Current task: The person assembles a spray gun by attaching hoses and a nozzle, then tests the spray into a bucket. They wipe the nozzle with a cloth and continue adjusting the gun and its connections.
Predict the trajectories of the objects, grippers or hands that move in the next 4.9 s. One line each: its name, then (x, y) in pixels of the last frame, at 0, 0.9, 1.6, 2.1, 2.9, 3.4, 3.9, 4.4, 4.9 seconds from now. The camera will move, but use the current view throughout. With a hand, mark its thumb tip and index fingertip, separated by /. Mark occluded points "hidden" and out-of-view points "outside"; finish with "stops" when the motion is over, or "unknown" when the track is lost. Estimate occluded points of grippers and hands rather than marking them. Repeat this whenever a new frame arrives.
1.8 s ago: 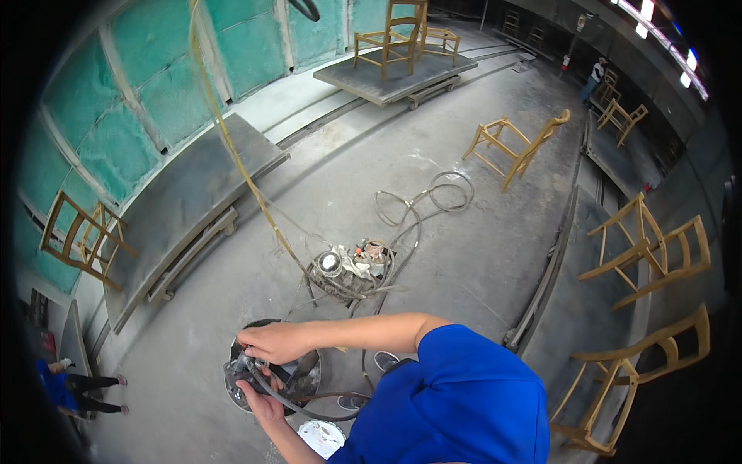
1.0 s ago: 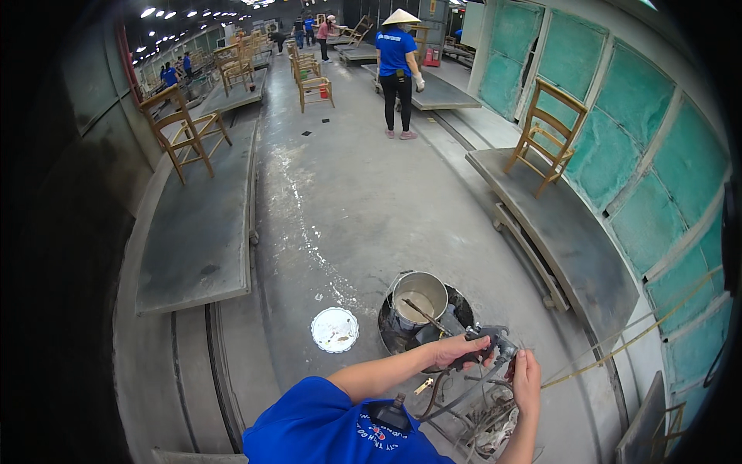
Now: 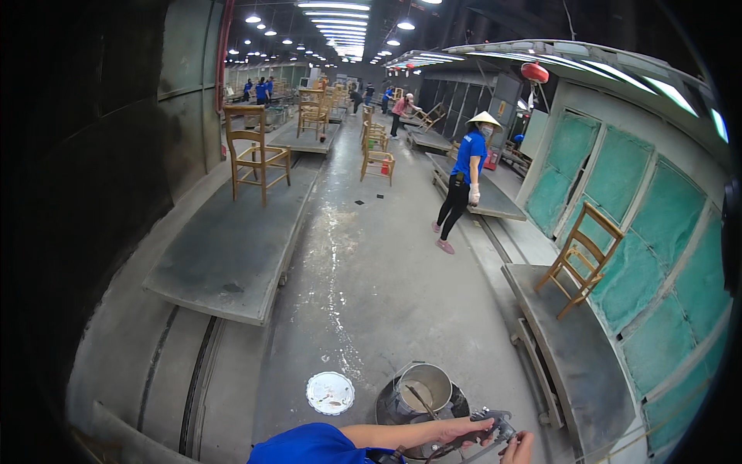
grey spray gun with hoses: (489, 426) (484, 427) (484, 439) (481, 437) (452, 429) (420, 428) (424, 431) (445, 460) outside
left hand: (495, 419)/(492, 437) (484, 422)/(481, 440) (486, 433)/(481, 449) (481, 433)/(476, 449) (435, 418)/(436, 440) (405, 412)/(403, 432) (411, 418)/(406, 439) (434, 445)/outside outside
right hand: (514, 438)/(516, 434) (509, 441)/(508, 443) (505, 453)/(501, 459) (504, 450)/(496, 458) (465, 440)/(463, 443) (438, 437)/(432, 443) (435, 446)/(432, 450) outside outside

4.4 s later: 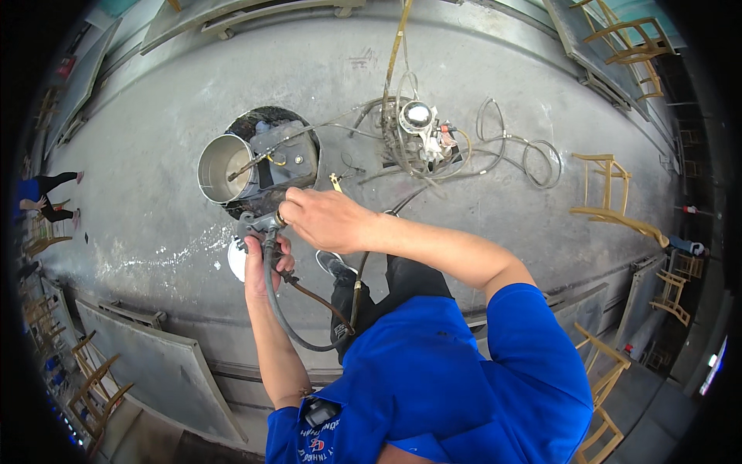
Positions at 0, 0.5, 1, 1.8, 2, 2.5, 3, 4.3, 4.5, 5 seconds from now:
grey spray gun with hoses: (263, 227) (313, 200) (279, 225) (270, 251) (257, 250) (245, 275) (255, 295) (227, 293) (238, 287) (270, 259)
white cloth: (431, 146) (431, 146) (425, 114) (447, 130) (410, 132) (255, 269) (264, 250) (236, 276) (248, 269) (332, 194)
left hand: (240, 238)/(278, 241) (286, 213)/(318, 217) (263, 236)/(294, 223) (241, 257)/(286, 241) (232, 266)/(283, 246) (232, 291)/(279, 258) (236, 308)/(273, 275) (206, 308)/(253, 298) (218, 301)/(264, 284) (240, 266)/(283, 241)
right hand: (294, 223)/(296, 216) (351, 189)/(351, 186) (428, 137)/(426, 117) (460, 121)/(453, 107) (412, 99)/(403, 91) (300, 278)/(254, 277) (316, 265)/(289, 261) (254, 334)/(220, 305) (262, 316)/(230, 298) (346, 178)/(329, 192)

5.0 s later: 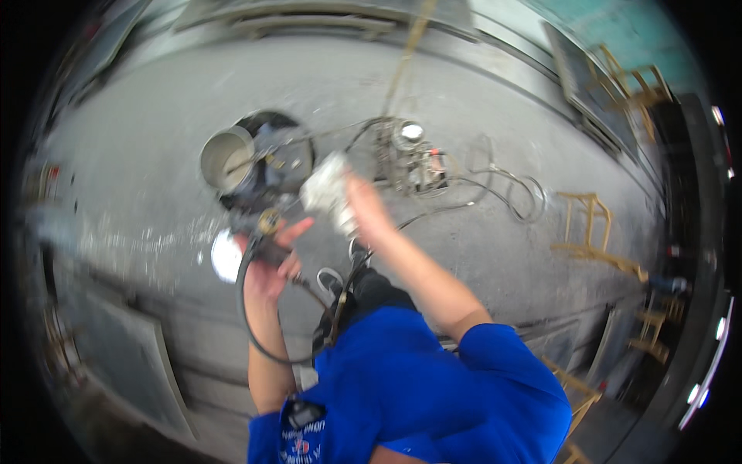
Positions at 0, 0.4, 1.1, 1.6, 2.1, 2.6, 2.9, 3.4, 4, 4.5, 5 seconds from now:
grey spray gun with hoses: (264, 235) (267, 204) (235, 200) (184, 209) (198, 233) (208, 245) (240, 212) (296, 184) stops
white cloth: (328, 189) (284, 168) (405, 179) (422, 156) stops
flat brass wrench: (327, 197) (327, 197) (327, 197) (327, 197) (327, 197) (329, 190) (332, 173) (315, 177) (306, 187) (310, 182) (314, 183)
left hand: (235, 238)/(279, 221) (246, 209)/(284, 189) (219, 202)/(248, 184) (178, 222)/(193, 194) (196, 242)/(205, 216) (205, 253)/(212, 230) (232, 218)/(247, 200) (286, 186)/(302, 184) (284, 187)/(308, 192) (292, 189)/(300, 187) (299, 189)/(302, 188)
right hand: (344, 174)/(326, 185) (308, 192)/(298, 174) (422, 164)/(411, 170) (442, 149)/(450, 152) (332, 198)/(336, 196) (333, 196)/(339, 190) (335, 176)/(331, 171) (327, 176)/(318, 173) (313, 187)/(313, 174) (318, 183)/(315, 176) (323, 184)/(315, 179)

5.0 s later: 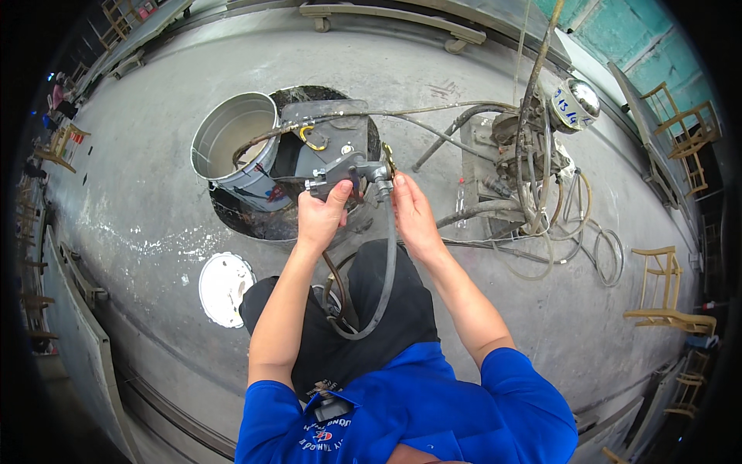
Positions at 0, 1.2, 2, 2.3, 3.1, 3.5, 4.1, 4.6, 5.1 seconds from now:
grey spray gun with hoses: (348, 174) (201, 267) (267, 282) (265, 282) (158, 239) (247, 174) (308, 160) (325, 160) (336, 160)
flat brass wrench: (390, 161) (509, 183) (641, 223) (666, 234) (446, 259) (407, 236) stops
small silver nozzle cap: (347, 148) (347, 148) (347, 148) (347, 148) (347, 148) (346, 150) (340, 139) (356, 142) (369, 145)
long yellow air hose: (547, 41) (547, 41) (622, 176) (691, 195) (565, 35) stops
left hand: (348, 180)/(354, 184) (190, 253)/(199, 249) (249, 276)/(260, 275) (248, 276)/(259, 275) (157, 249)/(168, 238) (234, 178)/(256, 175) (290, 168)/(316, 175) (312, 163)/(336, 173) (322, 162)/(347, 175)
right hand: (400, 177)/(382, 172) (499, 191)/(504, 190) (603, 213)/(594, 211) (657, 235)/(652, 237) (451, 267)/(455, 256) (353, 158)/(347, 142) (344, 148)/(332, 131) (364, 152)/(348, 135) (364, 142)/(374, 143)

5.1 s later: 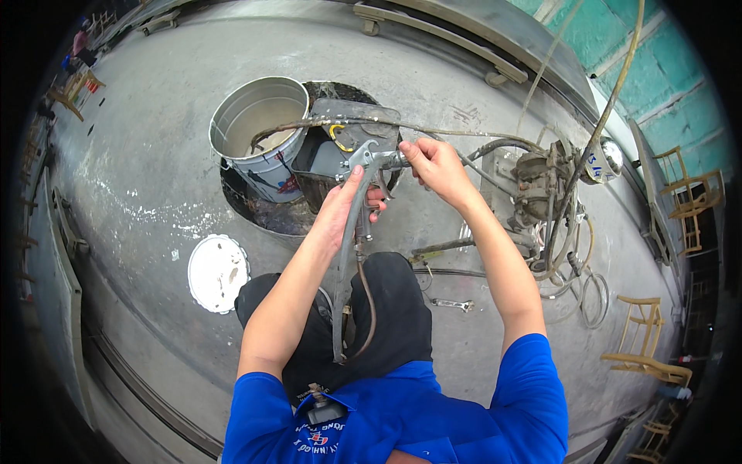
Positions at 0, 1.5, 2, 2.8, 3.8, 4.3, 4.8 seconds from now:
grey spray gun with hoses: (368, 166) (385, 162) (387, 160) (395, 163) (398, 164) (407, 166) (382, 149)
small silver nozzle cap: (403, 158) (421, 146) (419, 146) (426, 150) (437, 163) (441, 167) hidden
left hand: (355, 165)/(374, 183) (370, 161)/(387, 175) (372, 156)/(394, 170) (381, 161)/(399, 184) (393, 167)/(394, 178) (394, 164)/(397, 190) (363, 152)/(369, 171)
right hand: (400, 154)/(407, 157) (420, 146)/(416, 134) (421, 152)/(417, 136) (425, 140)/(432, 158) (444, 146)/(446, 171) (447, 159)/(443, 161) (435, 163)/(422, 163)

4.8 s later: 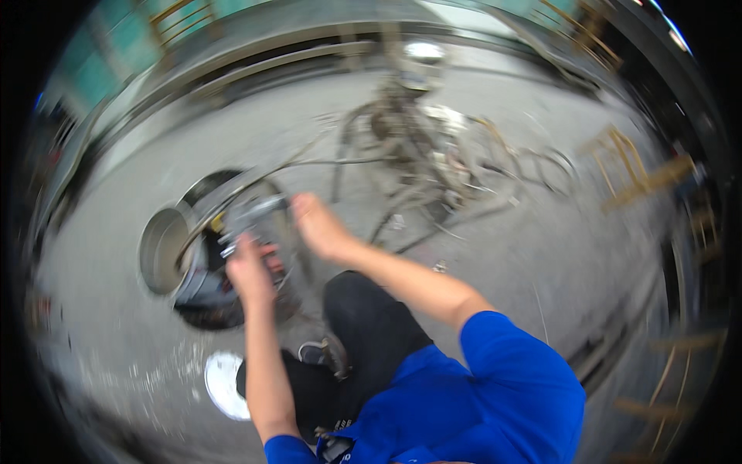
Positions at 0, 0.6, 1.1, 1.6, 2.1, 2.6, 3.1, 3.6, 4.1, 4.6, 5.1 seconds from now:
grey spray gun with hoses: (255, 220) (347, 228) (328, 238) (328, 231) stops
flat brass wrench: hidden (393, 257) (387, 259) (384, 260) (393, 263) (509, 294) (577, 261) (610, 226) (579, 131) (450, 111) (406, 120)
long yellow air hose: (411, 67) (411, 67) (411, 67) (411, 67) (411, 67) (411, 67) (389, 30) (417, 18) (416, 4) outside outside
left hand: (242, 235)/(260, 243) (266, 276)/(268, 269) (233, 382)/(229, 374) (223, 400)/(213, 393) (215, 386)/(206, 380) (456, 182)/(425, 176) (493, 142)/(491, 151) (506, 85)/(481, 99) (479, 153)/(449, 159) (461, 148)/(441, 160) (413, 151)/(399, 152)
right hand: (298, 199)/(294, 203) (329, 235)/(327, 240) (327, 205)/(323, 211) (379, 272)/(385, 275) (389, 276)/(386, 277) (516, 315)/(510, 319) (615, 255)/(605, 261) (649, 204)/(640, 211) (598, 73)/(603, 81) (457, 88)/(443, 93) (405, 112)/(407, 113)

